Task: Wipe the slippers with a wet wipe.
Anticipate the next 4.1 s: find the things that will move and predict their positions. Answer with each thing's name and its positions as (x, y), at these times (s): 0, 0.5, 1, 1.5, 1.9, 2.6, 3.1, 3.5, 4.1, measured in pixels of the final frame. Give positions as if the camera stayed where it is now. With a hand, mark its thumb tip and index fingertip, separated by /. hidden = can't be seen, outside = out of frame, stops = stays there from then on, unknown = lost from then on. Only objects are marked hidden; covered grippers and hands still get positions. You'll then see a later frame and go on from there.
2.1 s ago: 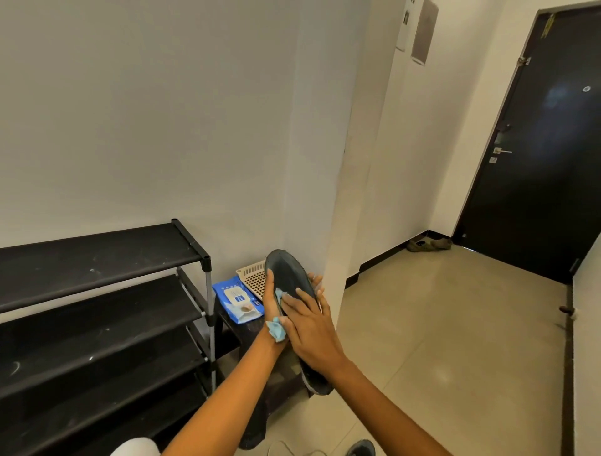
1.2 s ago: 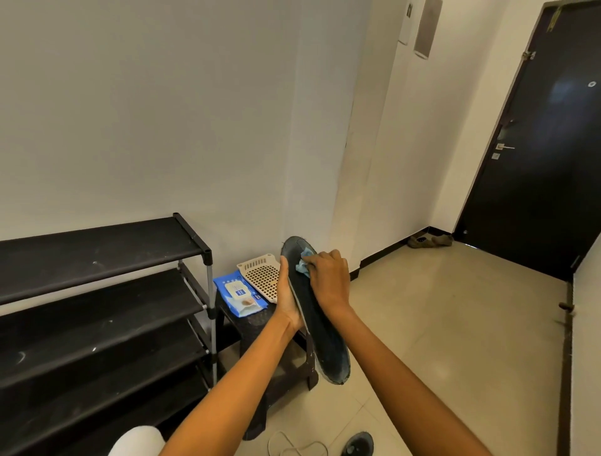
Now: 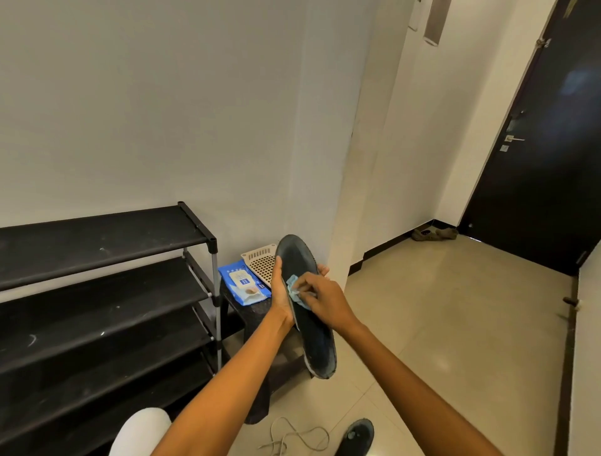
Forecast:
dark grey insole: (306, 307) (314, 303) (303, 298) (308, 298) (303, 301) (299, 298) (294, 286) (299, 285) (308, 278)
light blue wet wipe: (296, 290) (306, 248) (292, 290) (330, 271) (292, 302) (306, 296) (296, 301) (307, 291) (301, 277)
left hand: (285, 259)/(306, 271) (299, 249)/(319, 259) (280, 254)/(303, 270) (279, 257)/(305, 262) (282, 260)/(303, 268) (275, 256)/(306, 262) (284, 268)/(313, 280) (285, 266)/(312, 275) (298, 264)/(322, 272)
right hand: (299, 292)/(295, 288) (315, 246)/(311, 240) (297, 292)/(294, 288) (334, 268)/(335, 263) (294, 299)/(291, 295) (311, 296)/(309, 283) (298, 302)/(295, 295) (309, 301)/(305, 284) (302, 276)/(298, 272)

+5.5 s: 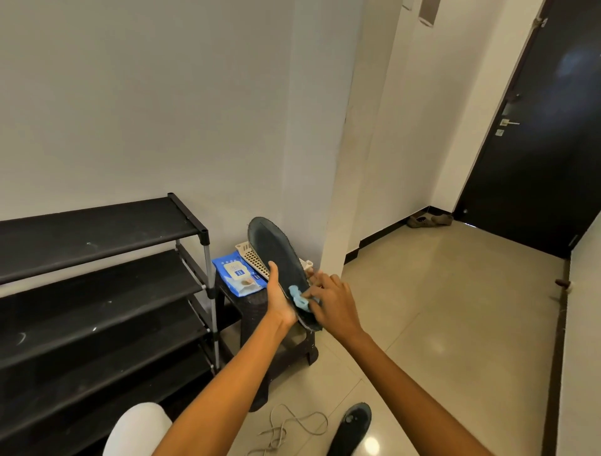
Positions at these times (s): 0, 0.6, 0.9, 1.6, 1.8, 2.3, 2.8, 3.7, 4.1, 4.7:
dark grey insole: (284, 272) (286, 267) (291, 264) (284, 268) (281, 266) (275, 262) (266, 263) (273, 258) (290, 251) (272, 259)
light blue wet wipe: (300, 298) (295, 294) (310, 276) (303, 291) (290, 302) (283, 289) (284, 289) (282, 281) (296, 257) (279, 286)
left hand: (277, 263)/(302, 269) (278, 257)/(302, 266) (293, 260)/(325, 268) (280, 268)/(310, 277) (275, 266)/(305, 274) (278, 266)/(306, 273) (263, 264)/(297, 270) (275, 262)/(298, 271) (299, 260)/(307, 264) (272, 257)/(299, 268)
right hand: (305, 297)/(302, 291) (298, 289)/(295, 288) (317, 278)/(315, 273) (310, 291)/(307, 285) (292, 303)/(290, 298) (293, 291)/(287, 285) (295, 295)/(290, 292) (290, 288)/(289, 284) (307, 259)/(302, 256) (283, 289)/(282, 288)

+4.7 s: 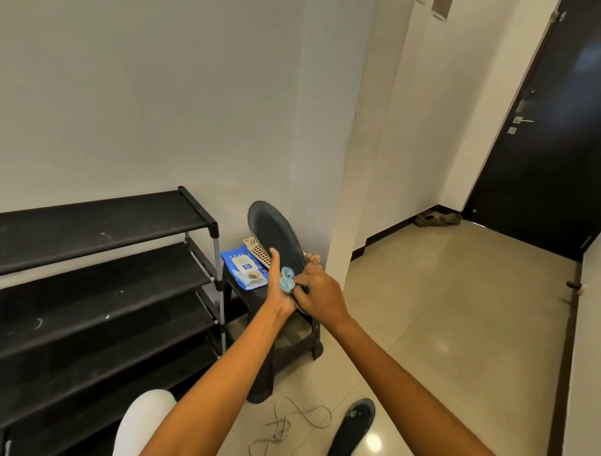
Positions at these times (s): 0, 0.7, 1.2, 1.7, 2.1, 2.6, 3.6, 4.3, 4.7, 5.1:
dark grey insole: (282, 252) (297, 282) (303, 284) (305, 294) (308, 291) (308, 306) (314, 307) (309, 313) (312, 320) (307, 324)
light blue wet wipe: (287, 279) (297, 273) (292, 275) (292, 278) (290, 251) (303, 279) (306, 259) (303, 261) (301, 263) (293, 287)
left hand: (281, 251)/(309, 261) (280, 254)/(316, 268) (286, 258)/(313, 267) (285, 258)/(312, 267) (313, 266)/(300, 269) (293, 259)/(321, 273) (293, 256)/(317, 260) (293, 245)/(317, 250) (309, 266)/(302, 237) (284, 254)/(301, 255)
right hand: (292, 282)/(290, 281) (301, 279)/(297, 277) (295, 284)/(294, 270) (297, 281)/(292, 278) (290, 266)/(290, 257) (312, 287)/(306, 280) (312, 271)/(309, 259) (312, 264)/(303, 244) (313, 276)/(299, 255) (296, 290)/(291, 285)

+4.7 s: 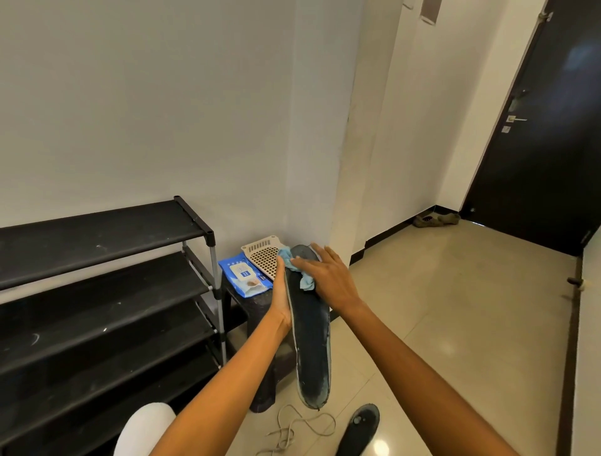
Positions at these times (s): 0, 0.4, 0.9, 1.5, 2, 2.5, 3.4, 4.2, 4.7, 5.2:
dark grey insole: (310, 325) (305, 331) (315, 327) (305, 311) (301, 311) (305, 313) (292, 288) (297, 276) (285, 271) (281, 273)
light blue wet wipe: (297, 269) (289, 294) (295, 251) (282, 269) (277, 261) (294, 266) (285, 286) (299, 283) (291, 314) (286, 309)
left hand: (305, 271)/(297, 243) (279, 260)/(296, 261) (285, 247)/(276, 242) (275, 248)/(292, 250) (273, 252)/(288, 254) (276, 252)/(302, 262) (276, 266)/(298, 272) (279, 250)/(307, 262) (277, 265)/(312, 275) (266, 264)/(296, 274)
right hand: (310, 282)/(295, 260) (292, 296)/(287, 291) (304, 252)/(304, 251) (287, 273)/(288, 273) (281, 265)/(281, 269) (300, 264)/(298, 263) (292, 289)/(290, 290) (303, 286)/(304, 278) (296, 314)/(295, 311) (295, 307)/(295, 305)

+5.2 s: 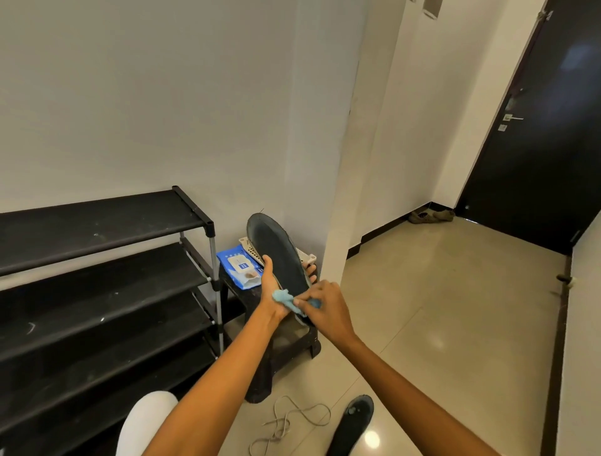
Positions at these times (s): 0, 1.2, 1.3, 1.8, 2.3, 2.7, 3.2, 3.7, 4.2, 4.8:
dark grey insole: (283, 264) (282, 241) (290, 240) (290, 244) (293, 244) (315, 256) (367, 307) outside outside (372, 451)
light blue wet wipe: (287, 300) (294, 277) (312, 266) (317, 275) (320, 278) (339, 281) (376, 331) outside outside outside
left hand: (267, 255)/(297, 266) (284, 259)/(309, 264) (289, 255)/(313, 259) (291, 260)/(317, 263) (292, 261)/(318, 264) (317, 273)/(339, 278) (365, 321)/(366, 317) (375, 449)/(380, 446) (366, 450)/(365, 445) outside
right hand: (296, 298)/(296, 297) (304, 280)/(303, 279) (317, 272)/(316, 272) (320, 280)/(320, 280) (325, 284)/(324, 285) (347, 288)/(345, 289) (381, 339)/(380, 339) outside outside outside

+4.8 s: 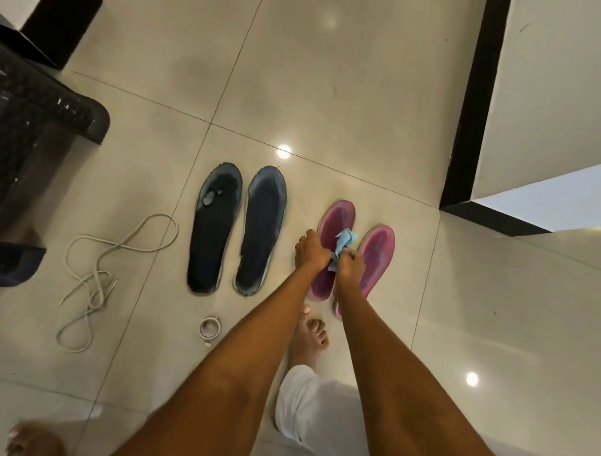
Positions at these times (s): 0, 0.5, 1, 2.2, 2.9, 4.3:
light blue wet wipe: (343, 245) (294, 226) hidden hidden hidden hidden
pink insole: (332, 246) (282, 241) hidden hidden hidden hidden
left hand: (330, 251)/(316, 240) (282, 235)/(281, 224) unknown
right hand: (344, 255)/(334, 252) (302, 236)/(295, 235) unknown

